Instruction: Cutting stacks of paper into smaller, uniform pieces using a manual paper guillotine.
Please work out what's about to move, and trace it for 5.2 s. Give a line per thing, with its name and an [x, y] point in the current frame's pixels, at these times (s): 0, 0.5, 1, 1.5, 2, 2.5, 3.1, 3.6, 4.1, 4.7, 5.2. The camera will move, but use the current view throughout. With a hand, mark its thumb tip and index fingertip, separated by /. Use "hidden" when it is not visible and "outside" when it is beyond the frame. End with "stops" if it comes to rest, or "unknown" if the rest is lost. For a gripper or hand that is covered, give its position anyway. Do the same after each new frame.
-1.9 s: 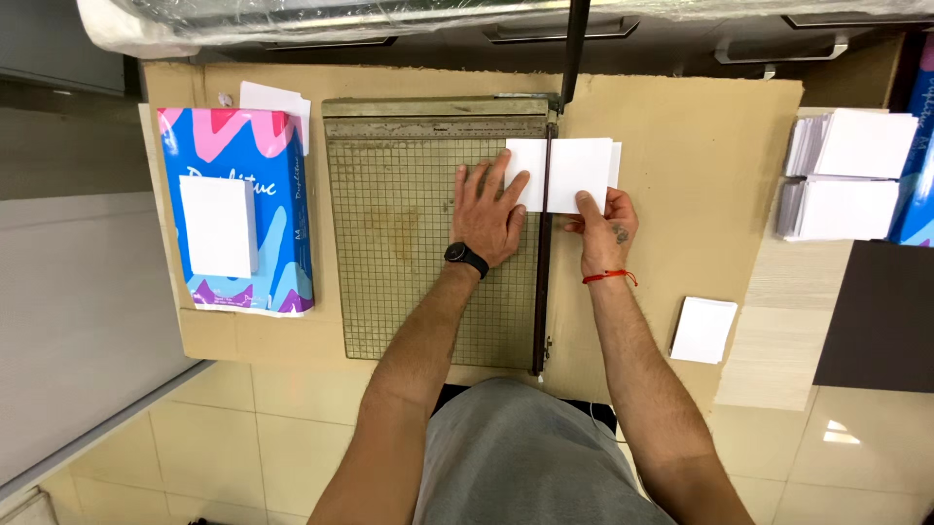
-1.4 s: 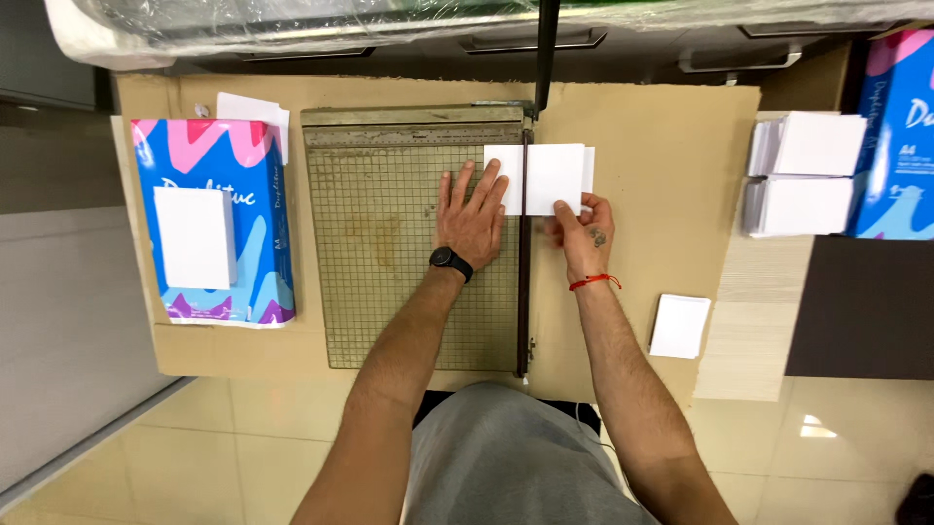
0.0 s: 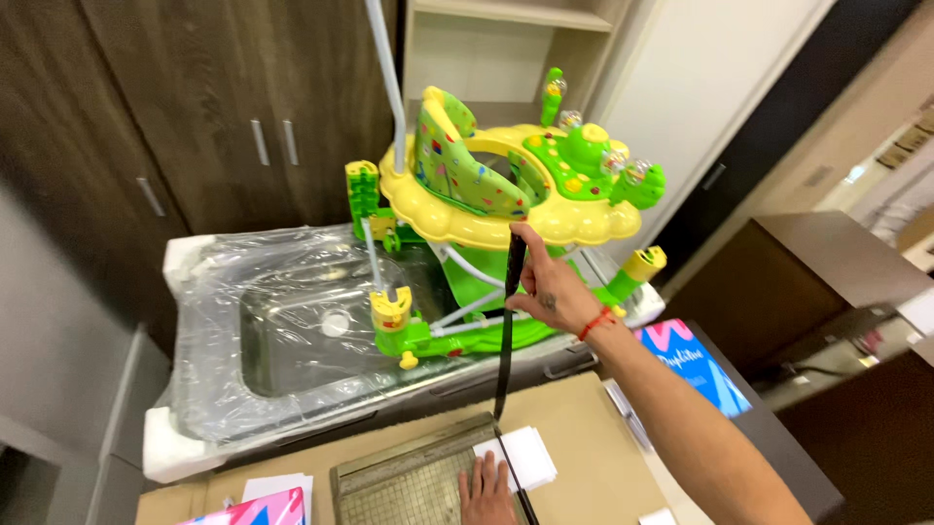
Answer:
black guillotine blade arm: [508, 321] [600, 507] outside outside [607, 429] [514, 314] [502, 314] [505, 328] stops
left hand: [515, 489]/[505, 455] [517, 486]/[508, 453] [521, 488]/[510, 456] [520, 492]/[508, 459] [518, 489]/[506, 454] [535, 482]/[514, 444] [496, 488]/[483, 459] [492, 504]/[479, 479] [496, 502]/[489, 479] stops
right hand: [508, 302]/[511, 229] outside outside outside [643, 438]/[670, 427] [499, 271]/[516, 207] [488, 308]/[497, 244] outside [525, 493]/[525, 492] [528, 496]/[526, 512] [526, 493]/[529, 506]

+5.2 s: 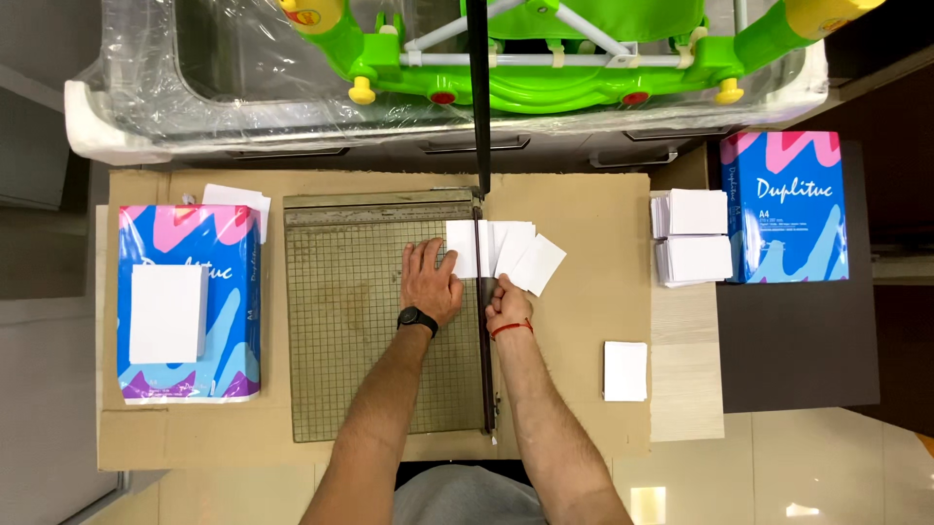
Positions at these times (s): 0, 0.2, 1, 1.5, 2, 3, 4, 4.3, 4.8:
small bunch of white paper sheets: [499, 251] [499, 251] [523, 253] [536, 250] [561, 379] [471, 410] [359, 405] [348, 410] [331, 422]
left hand: [453, 274]/[454, 251] [454, 275]/[454, 252] [469, 275]/[459, 248] [523, 267]/[532, 214] [545, 396]/[562, 354] [459, 431]/[510, 412] [377, 395]/[403, 365] [369, 397]/[393, 369] [365, 410]/[389, 379]
right hand: [501, 273]/[497, 285] [499, 270]/[494, 285] [533, 292]/[534, 298] [515, 410]/[514, 415] [564, 441]/[555, 455] [478, 433]/[475, 427] [351, 451]/[304, 372] [339, 457]/[286, 382] [331, 457]/[273, 388]

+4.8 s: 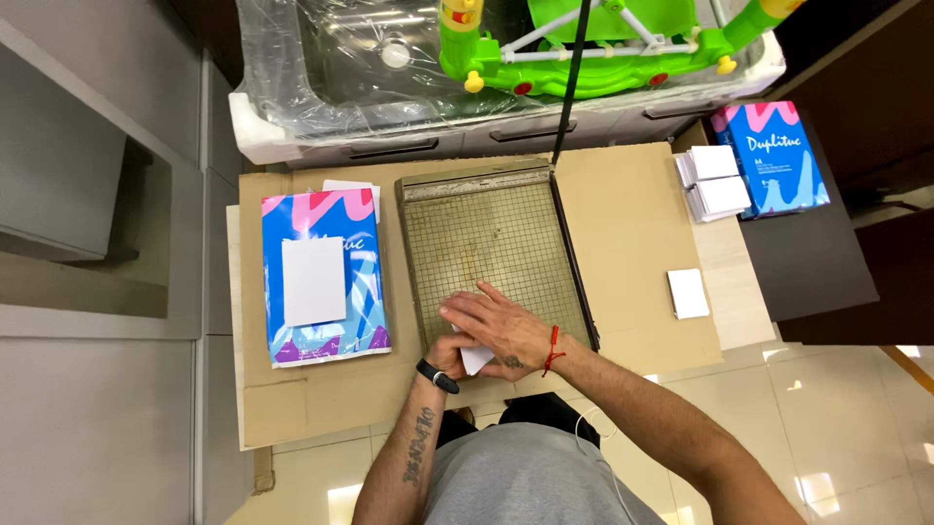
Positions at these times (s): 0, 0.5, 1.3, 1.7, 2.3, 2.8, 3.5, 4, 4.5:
small bunch of white paper sheets: [473, 350] [484, 340] [601, 336] [672, 320] [677, 312] [680, 288] stops
left hand: [500, 336]/[511, 313] [500, 324]/[506, 304] [599, 350]/[616, 337] [656, 306]/[650, 300] [668, 296]/[673, 295] [651, 326]/[651, 316] [424, 379]/[426, 378] [357, 395]/[360, 392] [356, 381]/[353, 373]
right hand: [482, 375]/[439, 311] [483, 374]/[453, 302] [631, 324]/[629, 322] [679, 331]/[680, 334] [689, 327]/[691, 341] [671, 333]/[678, 316] [416, 343]/[420, 333] [341, 341]/[319, 300] [339, 336]/[326, 293]

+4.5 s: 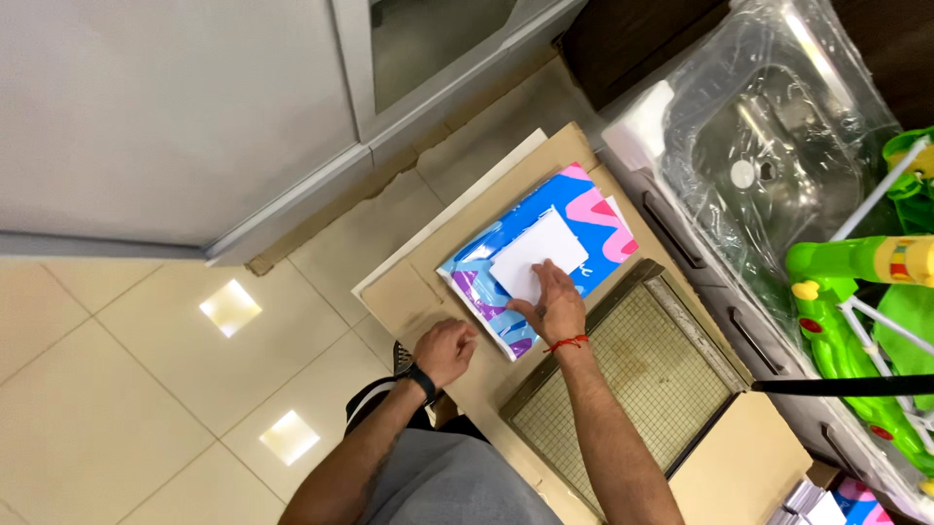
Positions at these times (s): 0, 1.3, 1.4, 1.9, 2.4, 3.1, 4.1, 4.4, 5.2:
small bunch of white paper sheets: [539, 257] [539, 257] [539, 257] [541, 253] [541, 253] [539, 252] [582, 329] [625, 403] [645, 462]
left hand: [472, 343]/[475, 334] [493, 279]/[496, 273] [496, 283]/[497, 276] [504, 279]/[503, 276] [509, 279]/[501, 277] [507, 277]/[489, 273] [543, 331]/[536, 341] [588, 396]/[579, 399] [644, 454]/[637, 436]
right hand: [507, 306]/[533, 267] [508, 289]/[542, 262] [509, 289]/[543, 260] [520, 287]/[545, 261] [513, 290]/[546, 259] [510, 288]/[544, 260] [590, 344]/[583, 343] [630, 410]/[626, 412] [658, 453]/[651, 455]

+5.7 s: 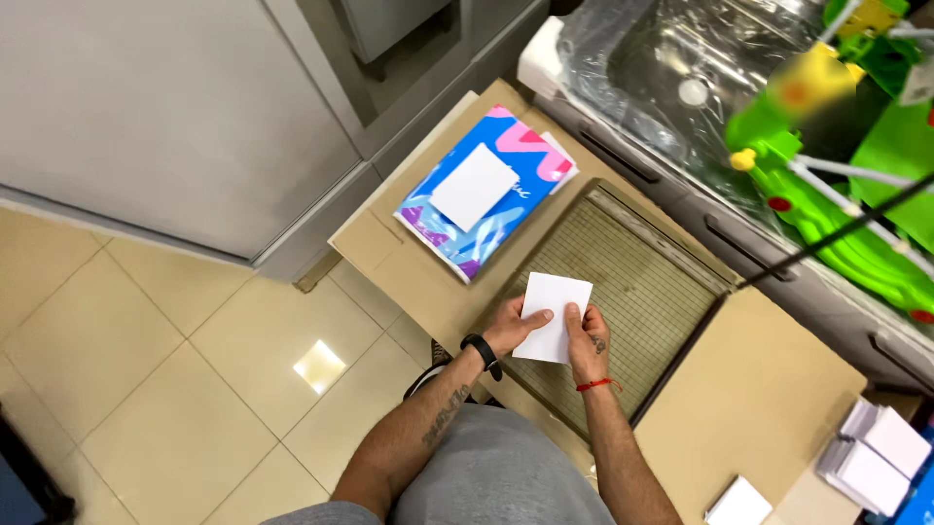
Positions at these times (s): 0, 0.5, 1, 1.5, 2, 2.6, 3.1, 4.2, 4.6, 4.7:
small bunch of white paper sheets: [553, 318] [435, 279] [412, 264] [421, 259] [432, 249] [432, 250] [430, 254] [609, 357] stops
left hand: [558, 313]/[549, 311] [438, 269]/[434, 273] [414, 256]/[411, 259] [412, 254]/[425, 219] [426, 243]/[438, 209] [423, 243]/[435, 207] [425, 245]/[425, 219] [583, 339]/[592, 335] stops
right hand: [569, 301]/[564, 311] [473, 226]/[480, 225] [448, 225]/[469, 189] [453, 226]/[468, 185] [453, 223]/[468, 183] [457, 207]/[466, 190] [481, 179]/[478, 160] [634, 376]/[637, 372] [619, 371]/[623, 360] [620, 368]/[625, 358]

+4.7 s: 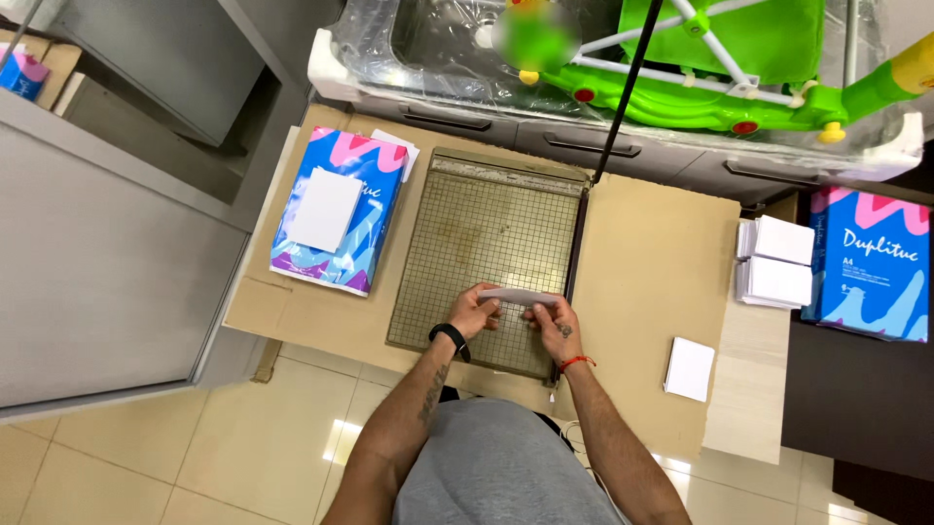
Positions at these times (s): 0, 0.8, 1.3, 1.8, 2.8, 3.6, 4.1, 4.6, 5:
small bunch of white paper sheets: [520, 296] [521, 302] [513, 289] [554, 267] [574, 233] stops
left hand: [497, 299]/[503, 289] [494, 296]/[485, 310] [490, 281]/[481, 282] [535, 266]/[522, 257] [549, 241]/[553, 221] [550, 239]/[553, 221] [551, 238]/[554, 219] [557, 240]/[559, 221] [559, 241]/[560, 221]
right hand: [536, 302]/[536, 292] [542, 306]/[543, 304] [546, 315]/[549, 318] [579, 290]/[577, 295] [587, 253]/[588, 257] stops

